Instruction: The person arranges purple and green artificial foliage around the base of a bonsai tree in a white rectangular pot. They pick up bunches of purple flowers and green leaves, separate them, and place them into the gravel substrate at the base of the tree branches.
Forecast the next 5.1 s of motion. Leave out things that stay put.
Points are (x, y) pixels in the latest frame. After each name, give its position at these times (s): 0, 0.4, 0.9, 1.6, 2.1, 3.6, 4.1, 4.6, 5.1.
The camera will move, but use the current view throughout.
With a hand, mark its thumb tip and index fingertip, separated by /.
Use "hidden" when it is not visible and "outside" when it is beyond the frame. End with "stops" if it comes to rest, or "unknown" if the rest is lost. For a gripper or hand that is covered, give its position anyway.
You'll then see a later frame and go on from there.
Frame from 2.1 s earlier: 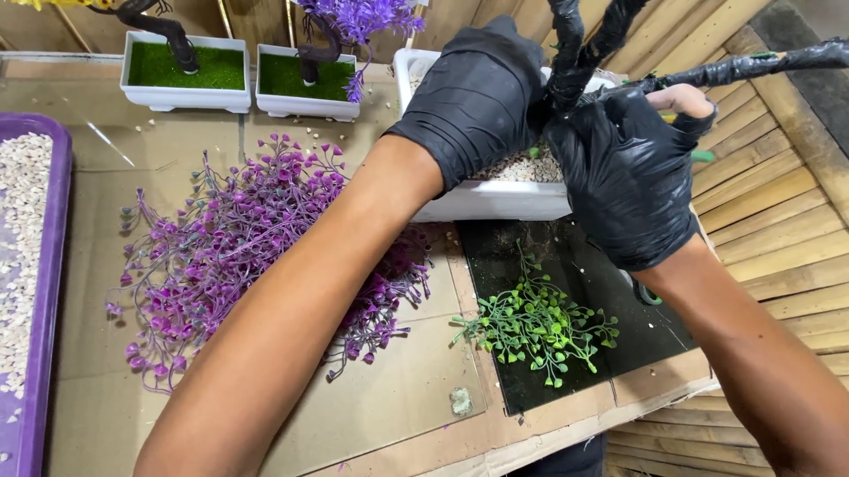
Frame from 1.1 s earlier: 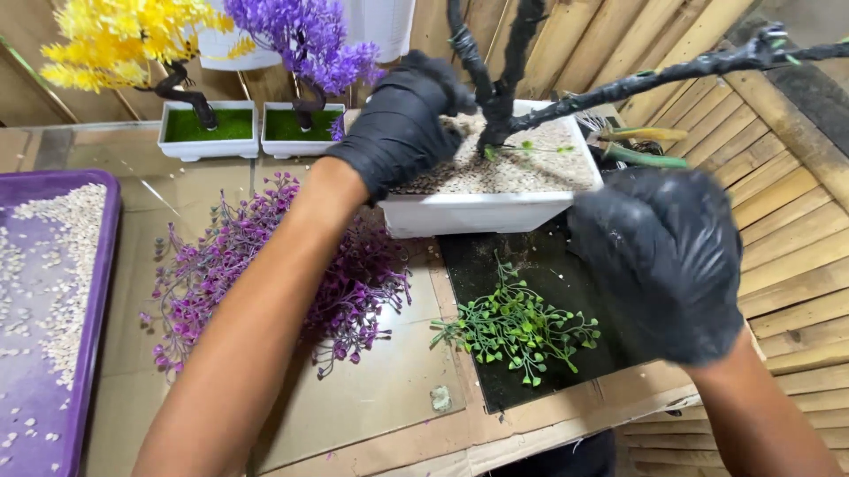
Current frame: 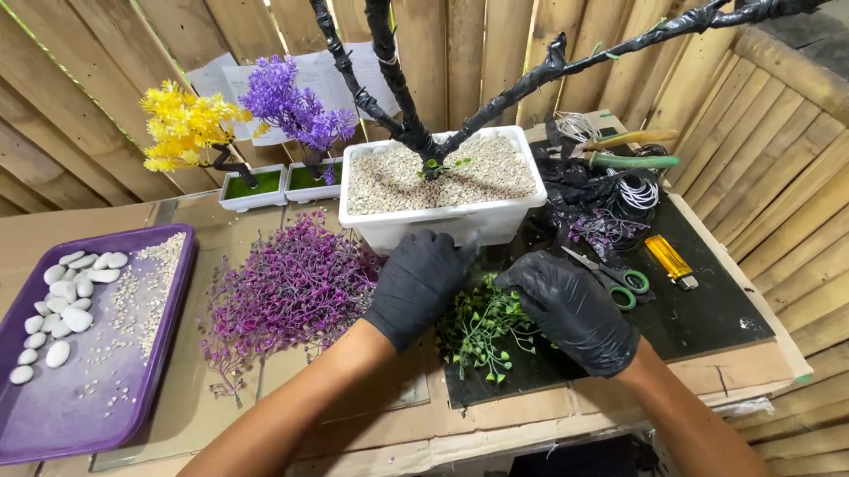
green artificial leaf sprig: hidden hidden (354, 214) (347, 216) (359, 195) (387, 157) (418, 167) stops
left hand: (469, 272)/(456, 258) (452, 258)/(441, 249) (389, 233)/(385, 238) (419, 234)/(390, 230) (395, 177)/(390, 178) (406, 171)/(400, 157) (424, 175)/(416, 162) (422, 180)/(417, 169) (428, 172)/(415, 162)
right hand: (509, 296)/(506, 272) (487, 332)/(461, 309) (499, 292)/(491, 280) (411, 228)/(416, 220) (466, 195)/(470, 190) (459, 168)/(457, 151) (454, 167)/(455, 150) (447, 174)/(446, 166) (440, 168)/(442, 157)

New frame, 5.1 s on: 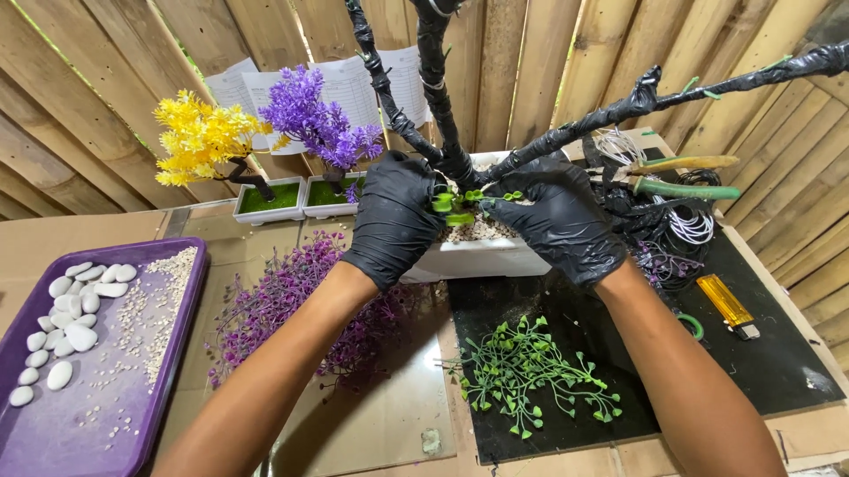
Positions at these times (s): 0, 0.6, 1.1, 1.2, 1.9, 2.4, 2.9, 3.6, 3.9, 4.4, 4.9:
green artificial leaf sprig: (458, 205) (464, 200) (453, 199) (461, 206) (465, 196) (413, 232) (411, 259) stops
bunch of green artificial foliage: (531, 372) (531, 372) (531, 372) (531, 372) (531, 372) (531, 372) (531, 372) (531, 372) (531, 372) (509, 376) (527, 368)
left hand: (462, 200)/(448, 187) (452, 204)/(443, 199) (463, 189)/(442, 185) (457, 196)/(440, 189) (452, 194)/(440, 187) (408, 237)/(415, 207) (420, 220)/(421, 204) (459, 185)/(448, 179) (439, 194)/(442, 180) (448, 344)/(439, 332) (459, 371)/(448, 365)
right hand: (478, 198)/(481, 186) (483, 201)/(489, 190) (486, 204)/(489, 194) (486, 203)/(491, 193) (482, 203)/(485, 195) (489, 202)/(495, 191) (485, 205)/(486, 197) (483, 199)/(486, 193) (496, 203)/(505, 198) (492, 350)/(500, 327) (534, 337)/(542, 329)

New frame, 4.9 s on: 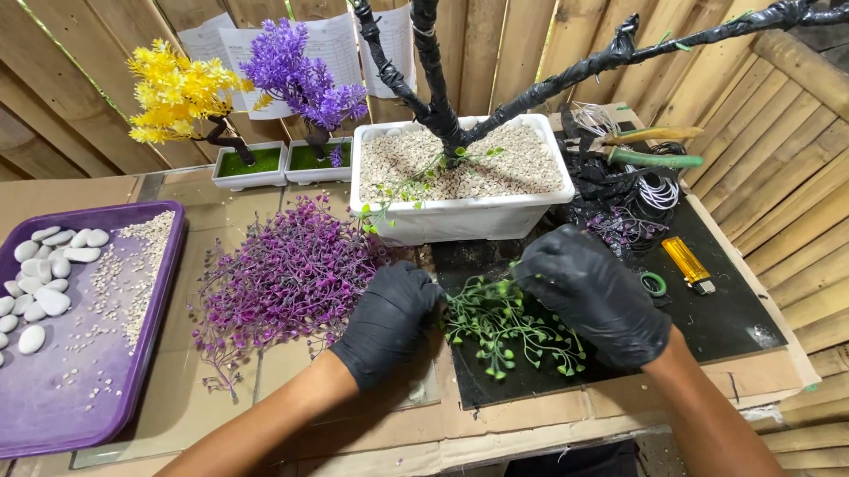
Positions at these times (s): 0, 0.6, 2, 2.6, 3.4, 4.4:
green artificial leaf sprig: hidden (501, 278) (546, 199) (504, 159) (499, 158) (490, 159)
left hand: (444, 323)/(434, 318) (478, 276)/(476, 264) (442, 208)/(442, 215) (448, 151)/(435, 121) (441, 148)/(446, 149) (444, 152)/(452, 142)
right hand: (515, 293)/(521, 285) (512, 293)/(513, 250) (512, 205)/(525, 196) (487, 154)/(493, 165) stops

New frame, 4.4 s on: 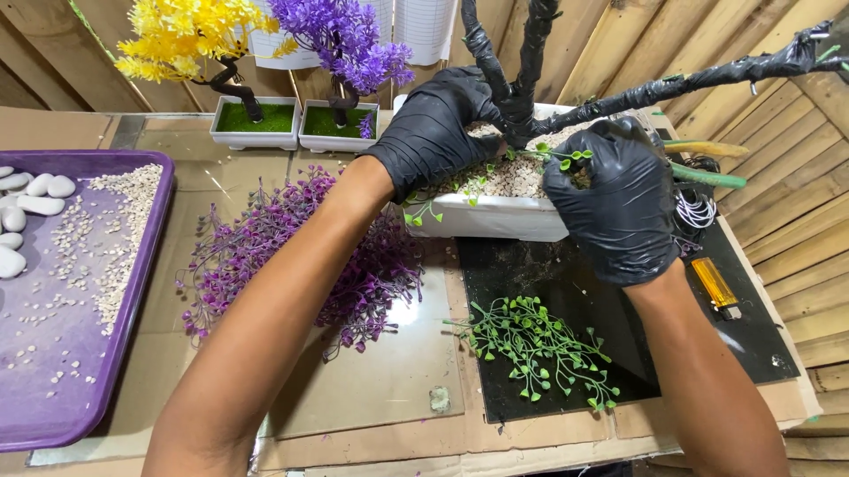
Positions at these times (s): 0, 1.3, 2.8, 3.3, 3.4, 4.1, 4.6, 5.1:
green artificial leaf sprig: (564, 159) (566, 153) (561, 211) stops
green artificial leaf sprig: hidden hidden hidden hidden hidden (553, 327) (679, 289) (672, 310)
bunch of green artificial foliage: (533, 347) (533, 347) (533, 347) (533, 347) (533, 347) (550, 365) (548, 365) (531, 369)
left hand: (502, 142)/(516, 131) (503, 143)/(506, 134) (516, 144)/(515, 130) (495, 129)/(498, 115) (486, 122)/(489, 108) (521, 382)/(521, 352) (534, 373)/(551, 370) (608, 356)/(591, 351)
right hand: (561, 152)/(565, 162) (543, 148)/(554, 150) (577, 167)/(576, 166) (578, 174)/(573, 161) (604, 171)/(595, 150) (581, 319)/(577, 309) (657, 300)/(663, 280) (640, 291)/(647, 281)

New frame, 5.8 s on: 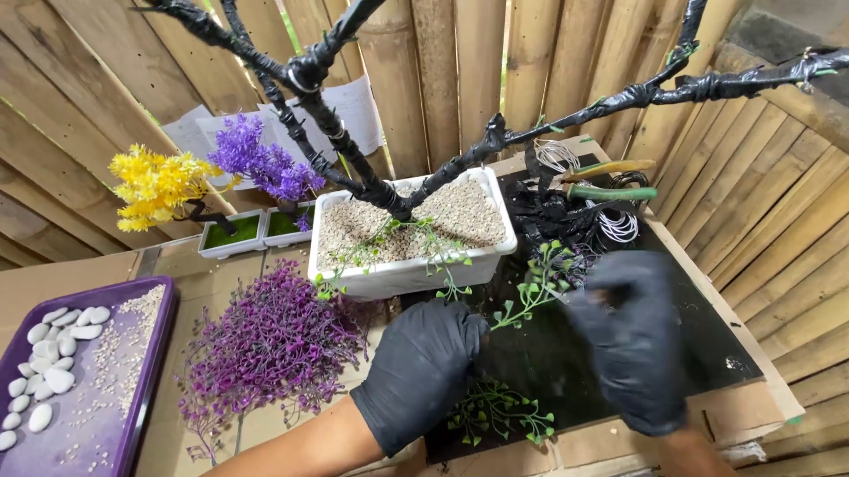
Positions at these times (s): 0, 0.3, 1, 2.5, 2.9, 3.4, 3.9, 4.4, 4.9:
green artificial leaf sprig: (533, 286) (596, 287) hidden (452, 221) (492, 216) (463, 310) (365, 313) (373, 271) (379, 239)
left hand: (466, 353)/(479, 352) (502, 335)/(499, 348) (336, 225)/(340, 195) (394, 206)/(385, 199) (387, 214)/(374, 203) (328, 245)/(327, 262) (344, 314)/(346, 324) (327, 211)/(331, 202) (328, 223)/(326, 222)
right hand: (562, 308)/(587, 290) (541, 337)/(516, 318) (458, 204)/(477, 204) (437, 210)/(442, 203) (469, 224)/(466, 211) (453, 285)/(455, 274) (382, 312)/(382, 296) (501, 236)/(501, 217) (509, 200)/(506, 185)

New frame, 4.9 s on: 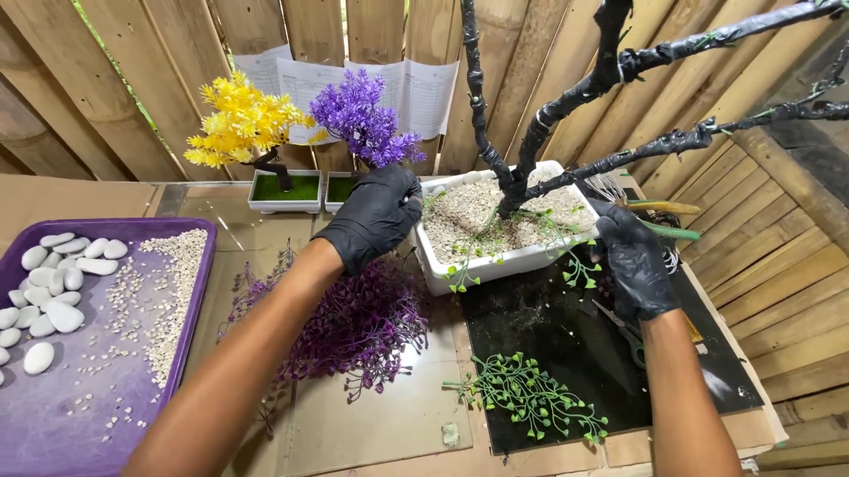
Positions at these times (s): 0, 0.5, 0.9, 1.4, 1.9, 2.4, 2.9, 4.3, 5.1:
white rectangular pot with black bonsai tree: (505, 225) (511, 227) (509, 228) (508, 231) (505, 230) (506, 228) (506, 228) (527, 254) (527, 254)
green artificial leaf sprig: (481, 228) (474, 203) (476, 192) (489, 199) (486, 196) (469, 184) hidden (513, 223) (514, 222)
left hand: (422, 202)/(416, 199) (470, 198)/(463, 205) (474, 190)/(471, 181) (500, 209)/(485, 201) (496, 202)/(481, 201) (478, 188)/(467, 182) (446, 195)/(437, 194) (528, 231)/(512, 209) (530, 234)/(512, 207)
right hand: (597, 216)/(589, 201) (598, 217)/(595, 204) (599, 212)/(598, 203) (601, 218)/(599, 207) (600, 219)/(599, 211) (595, 217)/(593, 210) (593, 203)/(589, 197) (611, 209)/(611, 197) (531, 264)/(567, 210)

